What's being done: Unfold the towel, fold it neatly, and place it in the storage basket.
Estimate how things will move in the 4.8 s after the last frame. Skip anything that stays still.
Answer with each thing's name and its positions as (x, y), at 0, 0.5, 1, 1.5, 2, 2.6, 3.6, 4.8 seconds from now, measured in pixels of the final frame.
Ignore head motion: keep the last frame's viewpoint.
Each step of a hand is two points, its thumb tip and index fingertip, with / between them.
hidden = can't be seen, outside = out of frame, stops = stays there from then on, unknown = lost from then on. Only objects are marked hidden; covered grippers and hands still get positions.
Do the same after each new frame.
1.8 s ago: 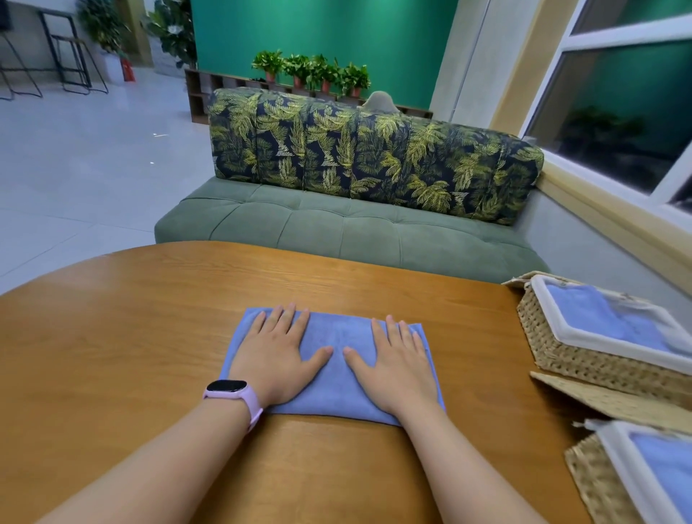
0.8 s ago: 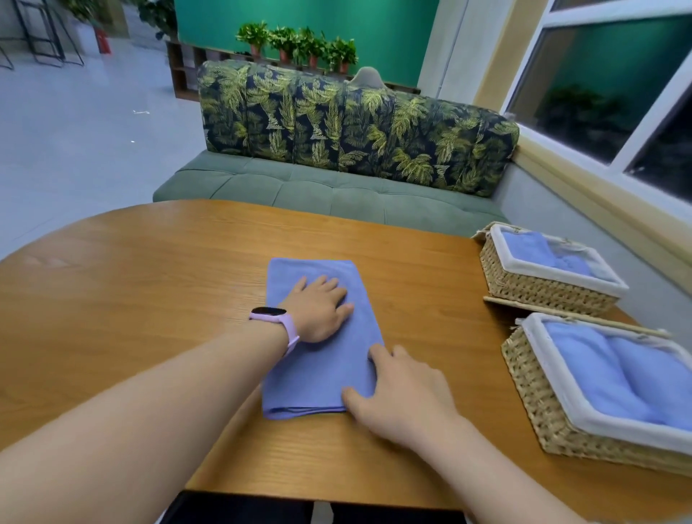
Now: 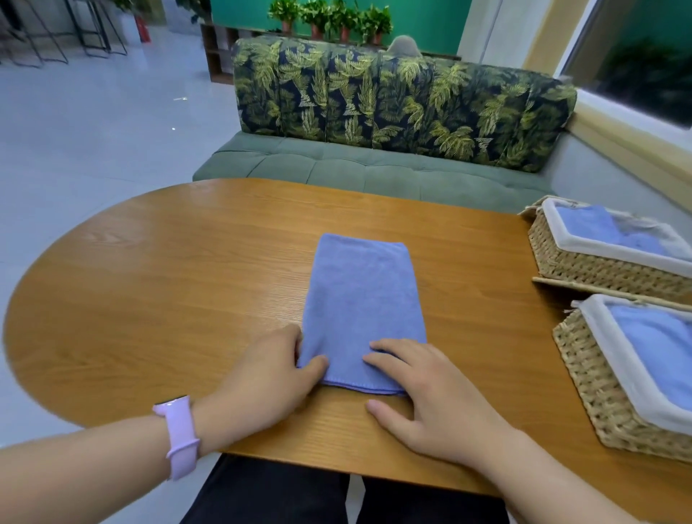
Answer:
blue towel: (362, 308) (362, 302) (363, 287) (361, 261) (360, 263) (357, 270) (357, 301) (361, 272)
left hand: (326, 355)/(301, 359) (330, 392)/(327, 348) (312, 296)/(307, 306) (322, 212)/(319, 229) (324, 220)/(337, 219) (355, 273)/(336, 234) (313, 276)/(306, 282) (331, 260)/(331, 278)
right hand: (369, 404)/(365, 360) (388, 388)/(376, 364) (417, 313)/(416, 309) (402, 230)/(403, 240) (393, 226)/(382, 222) (362, 276)/(381, 242) (372, 360)/(379, 320) (380, 281)/(380, 276)

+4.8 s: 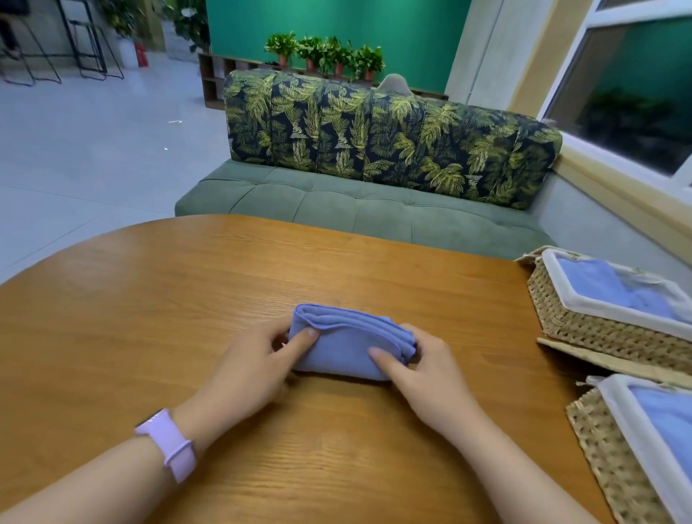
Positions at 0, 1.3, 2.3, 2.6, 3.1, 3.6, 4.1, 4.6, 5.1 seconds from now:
blue towel: (350, 342) (344, 335) (337, 356) (407, 312) (672, 265) (669, 290) (657, 302) (606, 288) (431, 268)
lidded wicker basket with white liner: (611, 313) (611, 313) (611, 313) (611, 313) (611, 313) (611, 313) (611, 313) (573, 303) (407, 291)
left hand: (316, 328)/(314, 348) (362, 337)/(354, 314) (346, 337)/(320, 335) (408, 276)/(405, 268) (690, 261)/(671, 214) outside/(656, 270) (666, 324)/(650, 290) (613, 305)/(604, 274) (445, 287)/(438, 253)
right hand: (372, 353)/(372, 348) (380, 309)/(385, 303) (355, 345)/(365, 352) (422, 288)/(404, 304) (687, 258)/(652, 265) (683, 284)/(667, 296) (664, 305)/(686, 306) (609, 293)/(618, 299) (441, 274)/(451, 279)

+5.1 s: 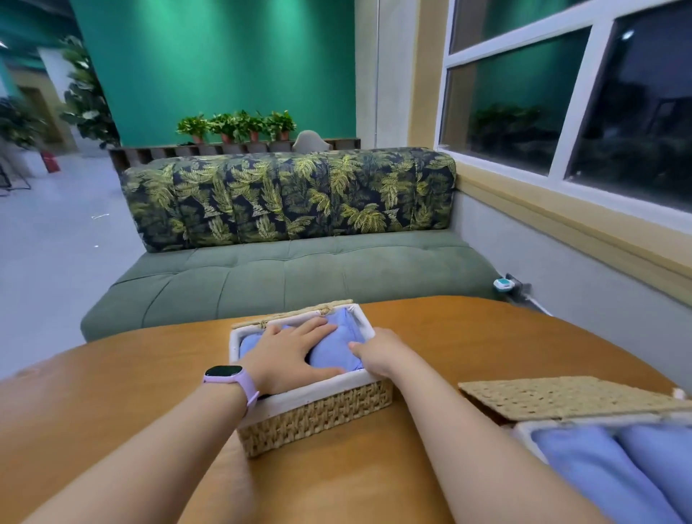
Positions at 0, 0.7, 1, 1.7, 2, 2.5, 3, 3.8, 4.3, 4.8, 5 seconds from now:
blue towel: (335, 341) (316, 481) (310, 471) (310, 471) hidden hidden hidden hidden hidden hidden hidden
lidded wicker basket with white liner: (311, 378) (267, 519) (268, 505) (261, 516) (262, 516) (265, 477) (258, 402) (247, 394) stops
lidded wicker basket with white liner: (605, 459) (605, 459) (605, 459) (605, 459) (605, 459) (605, 459) (605, 459) (605, 459) (582, 474) (467, 407) (466, 405)
left hand: (345, 365)/(339, 322) (295, 484)/(320, 432) (163, 366)/(176, 386) (140, 377)/(163, 376) outside/(153, 507) (172, 505)/(188, 432) (191, 406)/(200, 366) (504, 441)/(494, 428) (504, 409)/(511, 412) (406, 365)/(407, 359) (403, 325)/(409, 338)
right hand: (350, 341)/(366, 340) (337, 464)/(358, 436) (331, 459)/(337, 416) (401, 405)/(347, 415) (351, 423)/(328, 433) (327, 421)/(343, 398) (304, 354)/(328, 348) (566, 382)/(569, 349) (670, 446)/(669, 447) (532, 371)/(531, 371) (546, 354)/(531, 373)

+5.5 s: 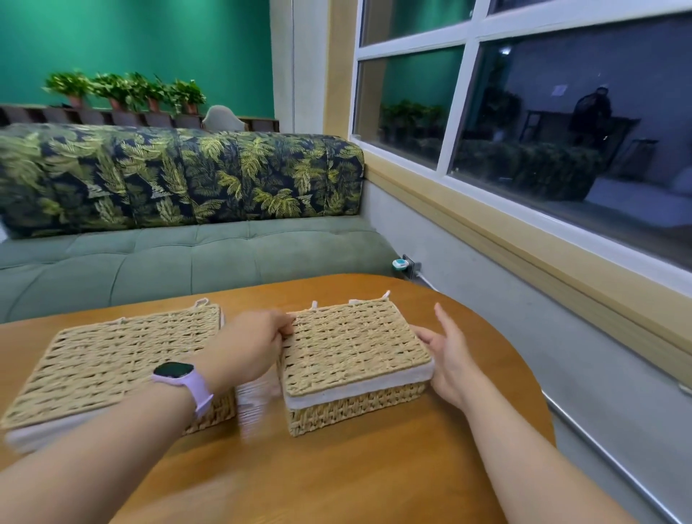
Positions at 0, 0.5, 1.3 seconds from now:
lidded wicker basket with white liner: (119, 373) (137, 378) (151, 372)
lidded wicker basket with white liner: (354, 362) (349, 357) (302, 337)
left hand: (274, 330)/(290, 335) (112, 336)/(58, 345) (77, 357)/(36, 359)
right hand: (429, 304)/(394, 331) (391, 335)/(385, 329) (339, 314)/(340, 307)

